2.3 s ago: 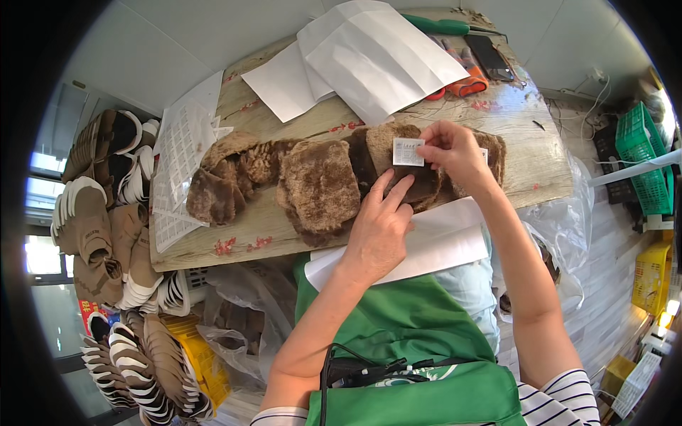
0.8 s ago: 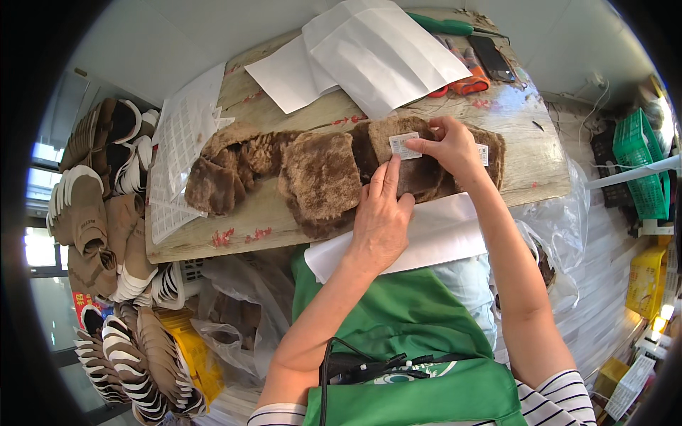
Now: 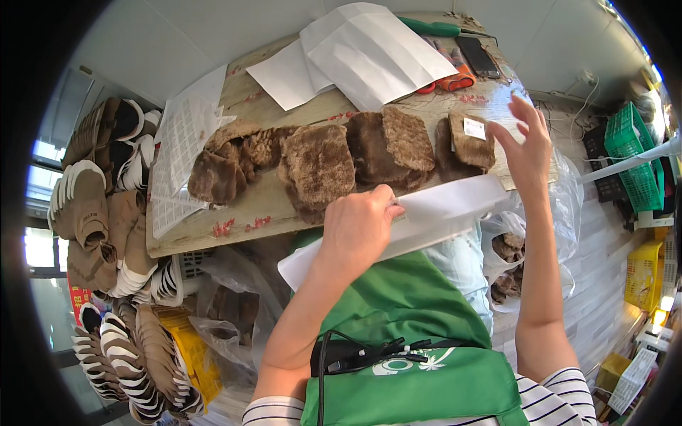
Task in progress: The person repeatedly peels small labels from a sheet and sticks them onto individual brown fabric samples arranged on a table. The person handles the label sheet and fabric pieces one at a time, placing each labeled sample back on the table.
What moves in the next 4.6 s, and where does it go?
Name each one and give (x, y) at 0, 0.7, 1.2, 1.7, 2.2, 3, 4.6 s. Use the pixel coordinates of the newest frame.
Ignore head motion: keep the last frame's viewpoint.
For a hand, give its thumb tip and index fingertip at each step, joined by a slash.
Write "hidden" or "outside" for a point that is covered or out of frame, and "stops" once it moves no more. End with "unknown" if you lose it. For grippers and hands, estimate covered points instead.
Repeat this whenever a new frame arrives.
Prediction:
brown furry fabric piece: (408, 141) (408, 141) (408, 141) (418, 139) (478, 146) (468, 145) (467, 140)
white label backing sheet: (400, 224) (394, 250) (392, 238) (474, 227) (474, 227) (474, 227) (459, 227)
small white label: hidden (395, 238) (439, 203) (514, 158) (545, 163) (470, 150) (474, 133)
left hand: (397, 210)/(386, 205) (390, 253)/(393, 233) (402, 208)/(408, 191) (422, 190)/(426, 157) (452, 201)/(455, 167) (450, 197)/(467, 167) (464, 203)/(465, 187)
right hand: (492, 120)/(512, 99) (420, 229)/(418, 225) (458, 200)/(462, 200) (533, 155)/(524, 149) (560, 157)/(556, 157) (479, 149)/(484, 151) (483, 124)/(490, 129)

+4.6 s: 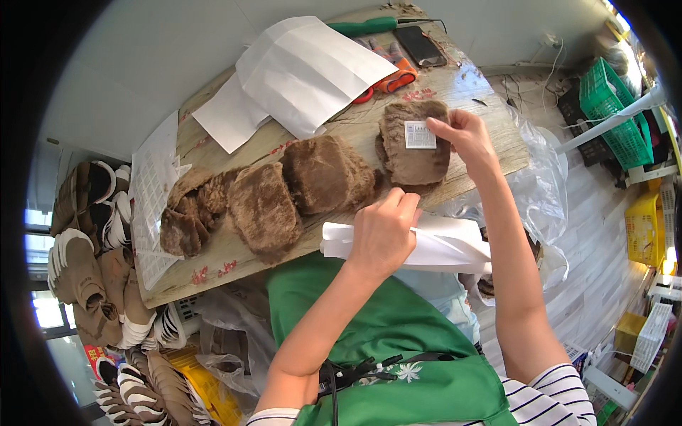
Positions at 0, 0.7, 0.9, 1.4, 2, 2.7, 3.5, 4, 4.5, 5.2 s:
brown furry fabric piece: (416, 143) (431, 141) stops
white label backing sheet: (413, 244) (394, 268) (384, 51) (288, 83) (309, 84) (314, 74) (281, 95) stops
sheet of printed labels: (155, 173) (155, 173) (155, 173) (155, 173) (158, 188) (128, 183) (115, 310) (143, 333) (185, 379) (239, 324)
small white label: (420, 134) (435, 129) stops
left hand: (418, 216)/(415, 199) (342, 305)/(302, 245) (223, 299)/(210, 280) (182, 266)/(181, 258) (169, 224)/(158, 236) (105, 207)/(106, 202) (101, 373)/(98, 356) (127, 385)/(116, 362) (155, 407)/(150, 402) (151, 344)/(153, 338)
right hand: (428, 122)/(438, 124) (485, 241)/(475, 218) (519, 53)/(516, 47) (307, 81)/(306, 42) (389, 108)/(376, 113) (386, 96)/(379, 100) (396, 133)/(388, 109) (426, 179)/(432, 141) (389, 163)/(400, 118) (342, 279)/(332, 252)

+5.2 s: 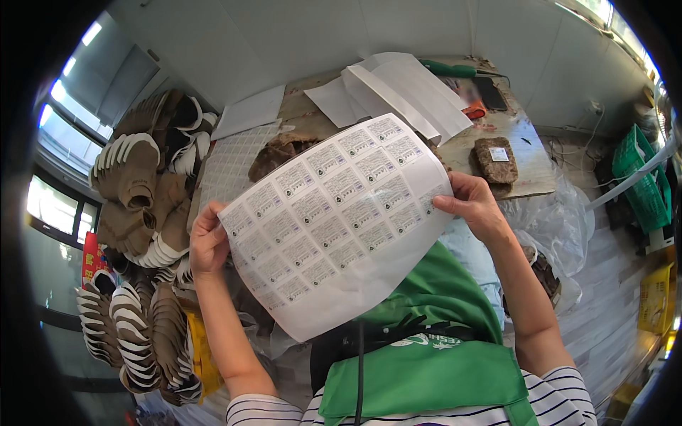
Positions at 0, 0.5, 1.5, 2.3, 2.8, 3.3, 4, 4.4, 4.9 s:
sheet of printed labels: (336, 222) (331, 226) (370, 222) (346, 186) (353, 251) (341, 270) (361, 263) (387, 261) (393, 230)
small white label: hidden hidden hidden hidden hidden hidden (434, 226) (431, 220) (458, 169)
left hand: (222, 224)/(226, 221) (218, 228)/(218, 223) (355, 174)/(326, 99) (212, 205)/(220, 183) (396, 276)/(381, 214) (398, 257)/(394, 241) (414, 240)/(415, 227) (414, 233)/(417, 231) (425, 201)/(420, 200)
right hand: (433, 202)/(426, 189) (433, 200)/(426, 190) (370, 161)/(383, 158) (473, 191)/(481, 163) (414, 250)/(401, 218) (433, 239)/(431, 220) (435, 230)/(438, 221) (444, 223)/(448, 218) (464, 171)/(467, 162)

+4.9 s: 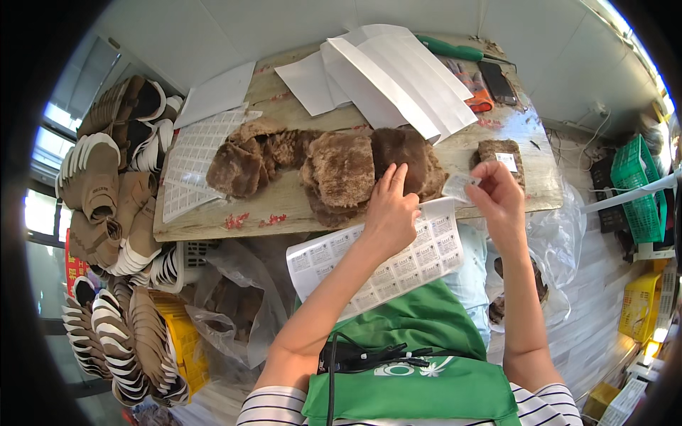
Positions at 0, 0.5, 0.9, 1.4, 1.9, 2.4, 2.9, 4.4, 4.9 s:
brown furry fabric piece: (401, 159) (401, 159) (401, 159) (401, 159) (401, 159) (416, 168) (501, 170) stops
sheet of printed labels: (375, 261) (375, 261) (375, 261) (375, 261) (375, 261) (375, 261) (382, 265) (373, 280) (359, 272)
small white label: (460, 187) (416, 165) (418, 166) (413, 165) (415, 161) (419, 163) (510, 163) stops
small white label: hidden hidden hidden hidden hidden hidden hidden (452, 246) (428, 172)
left hand: (415, 213)/(408, 212) (421, 230)/(418, 226) (417, 230)/(418, 227) (417, 229)/(417, 225) (422, 214)/(418, 211) (422, 226)/(418, 223) (423, 226)/(416, 221) (422, 220)/(409, 225) (435, 228)/(429, 220)
right hand: (467, 188)/(473, 176) (420, 166)/(423, 155) (420, 166)/(426, 156) (407, 167)/(424, 145) (415, 161)/(438, 140) (427, 154)/(438, 150) (492, 195)/(494, 178) (440, 249)/(448, 244) (438, 167)/(441, 159)

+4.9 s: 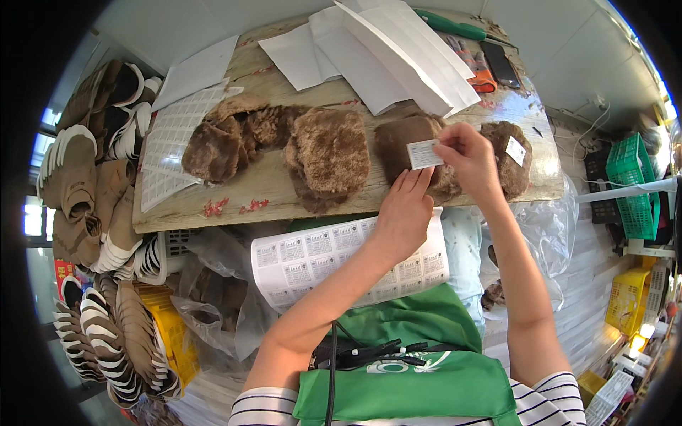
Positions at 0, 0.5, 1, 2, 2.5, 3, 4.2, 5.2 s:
brown furry fabric piece: (408, 149) (408, 149) (408, 149) (512, 149) stops
sheet of printed labels: (350, 262) (350, 262) (350, 262) (363, 253) (355, 254) stops
small white label: (425, 154) (409, 150) (405, 151) (520, 138) stops
small white label: hidden hidden hidden hidden hidden (440, 254) (421, 149) (420, 146)
left hand: (430, 215)/(424, 206) (426, 213)/(421, 204) (426, 213)/(423, 204) (428, 198)/(410, 202) (410, 190)/(394, 198) (414, 196)/(396, 203) (441, 217)/(436, 206) (442, 216)/(440, 207)
right hand: (435, 149)/(439, 141) (418, 144)/(422, 136) (407, 153)/(419, 130) (536, 148)/(542, 139) (441, 247)/(441, 229) (448, 245)/(450, 244) (428, 145)/(430, 133) (415, 153)/(429, 119)

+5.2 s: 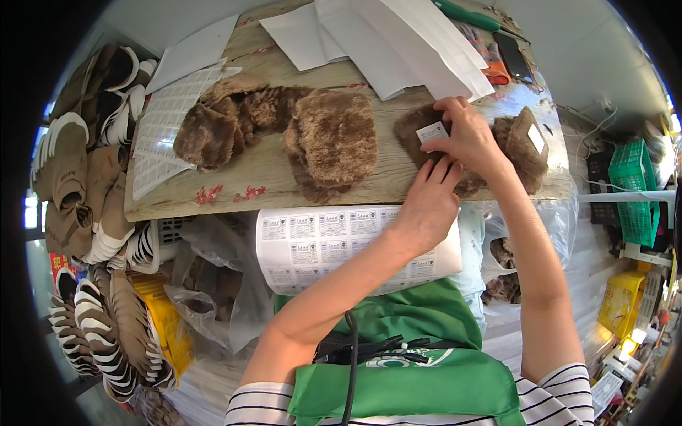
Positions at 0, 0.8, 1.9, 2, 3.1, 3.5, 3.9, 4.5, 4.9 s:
brown furry fabric piece: (427, 136) (420, 130) (536, 151) stops
sheet of printed labels: (357, 250) (357, 250) (368, 251) (367, 251) (359, 253) (343, 242) (368, 249) stops
small white label: (433, 135) (417, 139) (544, 145) stops
small white label: hidden hidden hidden hidden (441, 269) (488, 282) (455, 142) (441, 137) (442, 135)
left hand: (451, 210)/(449, 200) (450, 226)/(446, 215) (418, 176)/(400, 185) (418, 177)/(399, 185) (420, 185)/(402, 191) (425, 194)/(409, 196) (456, 208)/(452, 199) stops
right hand: (427, 142)/(443, 107) (430, 146)/(447, 134) (454, 265)/(454, 245) (454, 264)/(454, 245) (458, 263)/(464, 259) (495, 265)/(510, 266) (464, 139)/(469, 131) (445, 133)/(451, 121) (451, 133)/(468, 120)

